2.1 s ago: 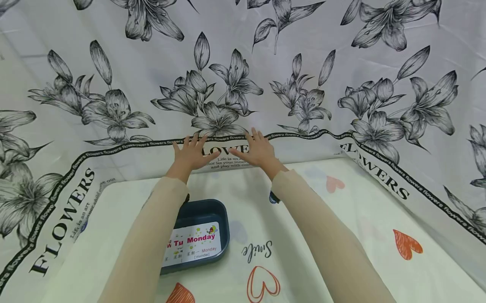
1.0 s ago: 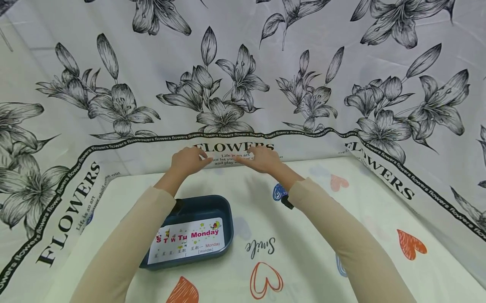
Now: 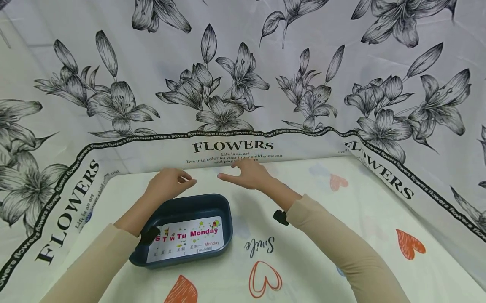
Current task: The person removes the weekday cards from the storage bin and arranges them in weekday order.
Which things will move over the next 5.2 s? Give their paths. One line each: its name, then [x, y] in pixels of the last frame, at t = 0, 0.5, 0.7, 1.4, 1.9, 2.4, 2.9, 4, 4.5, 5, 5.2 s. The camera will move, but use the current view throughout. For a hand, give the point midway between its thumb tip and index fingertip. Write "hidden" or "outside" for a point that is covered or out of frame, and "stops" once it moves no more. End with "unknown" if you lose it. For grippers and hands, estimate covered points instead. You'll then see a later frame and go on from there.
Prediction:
left hand: [187, 182] [163, 199] [154, 207] [133, 219] [128, 225] stops
right hand: [221, 172] [206, 186] [200, 194] [192, 216] [189, 223] [184, 228] [188, 232] [192, 236] stops

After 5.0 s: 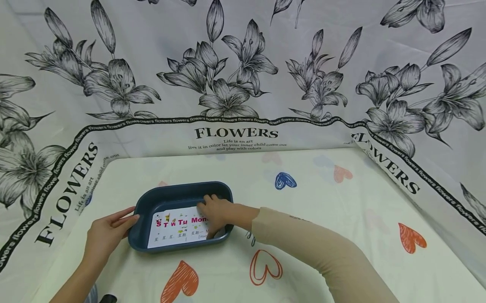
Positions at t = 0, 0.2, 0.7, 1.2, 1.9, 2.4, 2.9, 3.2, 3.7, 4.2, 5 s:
white Monday card: [206, 223] [206, 223] [205, 223] [205, 223] [204, 220] [204, 215] [220, 204] [236, 196] [262, 188] [271, 187] [270, 187]
right hand: [195, 224] [195, 224] [194, 224] [193, 225] [190, 221] [192, 215] [207, 205] [223, 196] [251, 189] [261, 188] [259, 188]

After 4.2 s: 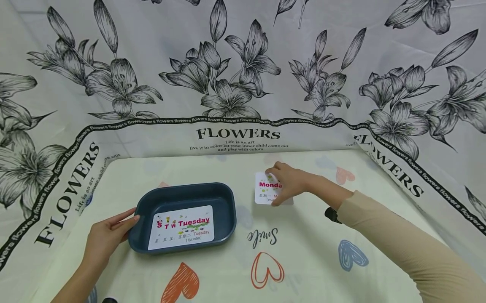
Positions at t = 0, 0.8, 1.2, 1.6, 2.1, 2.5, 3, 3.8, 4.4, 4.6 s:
white Monday card: [273, 189] [272, 189] [266, 190] stops
right hand: [263, 189] [261, 189] [255, 191] [253, 192] [254, 191] [254, 191] [255, 194] [274, 199] [273, 204] [269, 204]

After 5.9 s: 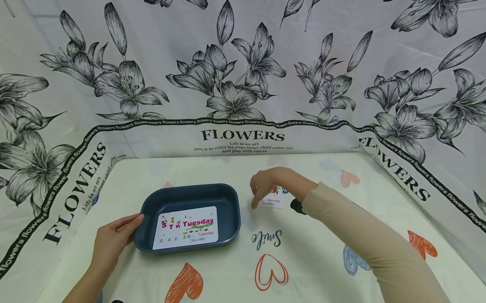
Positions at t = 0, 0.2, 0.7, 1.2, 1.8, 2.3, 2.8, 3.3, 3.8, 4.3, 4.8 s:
right hand: [249, 204] [241, 204] [210, 206] [180, 215] [176, 225] stops

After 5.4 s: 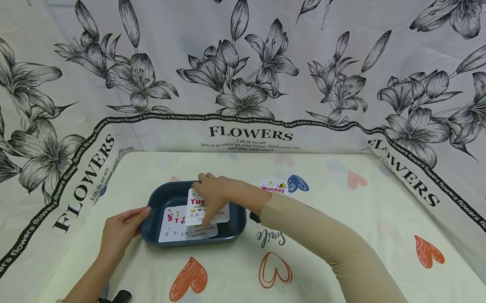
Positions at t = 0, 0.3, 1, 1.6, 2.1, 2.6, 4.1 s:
white Tuesday card: [208, 206] [214, 206] [249, 197] [288, 197] [308, 199] [319, 196] [310, 193]
right hand: [191, 208] [198, 208] [233, 197] [274, 196] [294, 198] [304, 195] [295, 195]

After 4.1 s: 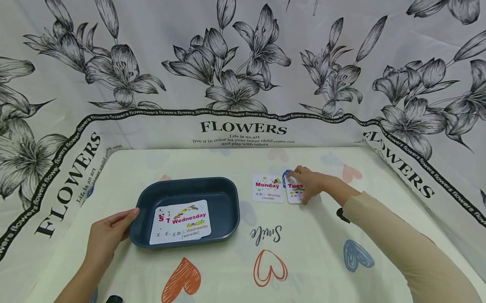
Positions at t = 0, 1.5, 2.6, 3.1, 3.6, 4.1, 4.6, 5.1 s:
right hand: [288, 191] [279, 192] [283, 205] [278, 205] [264, 209] [249, 207] [241, 200] [221, 199]

